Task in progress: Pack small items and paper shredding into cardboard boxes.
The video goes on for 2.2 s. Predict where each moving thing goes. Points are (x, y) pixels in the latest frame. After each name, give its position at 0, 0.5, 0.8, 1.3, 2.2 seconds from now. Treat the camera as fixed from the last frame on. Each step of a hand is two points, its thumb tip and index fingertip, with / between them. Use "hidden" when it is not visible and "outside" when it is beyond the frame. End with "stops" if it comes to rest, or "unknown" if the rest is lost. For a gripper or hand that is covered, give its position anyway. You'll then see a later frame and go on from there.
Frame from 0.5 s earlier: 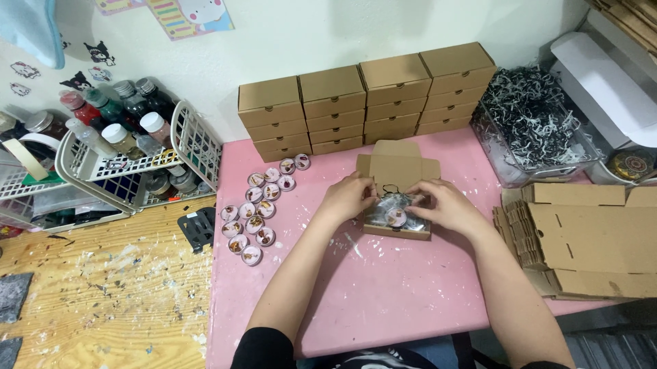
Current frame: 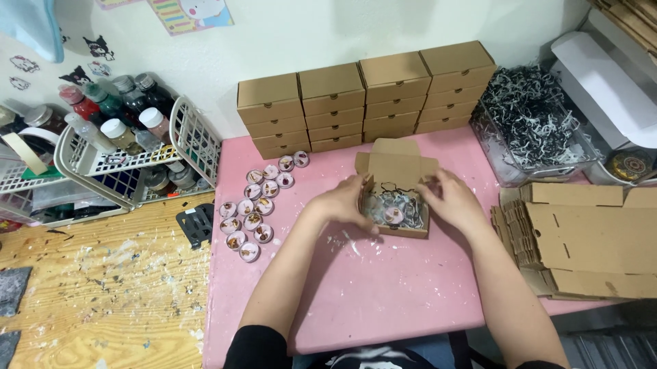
small cardboard box with hinged lid and contents: (396, 207) (398, 204) (397, 202) (386, 193) (381, 194)
left hand: (375, 231)/(365, 172) (378, 240)/(366, 186) (380, 238)/(368, 181) (379, 223)/(346, 170) (373, 214)/(344, 174)
right hand: (415, 192)/(425, 180) (425, 190)/(427, 192) (422, 187)/(441, 169) (419, 188)/(418, 167) (416, 183)/(405, 183)

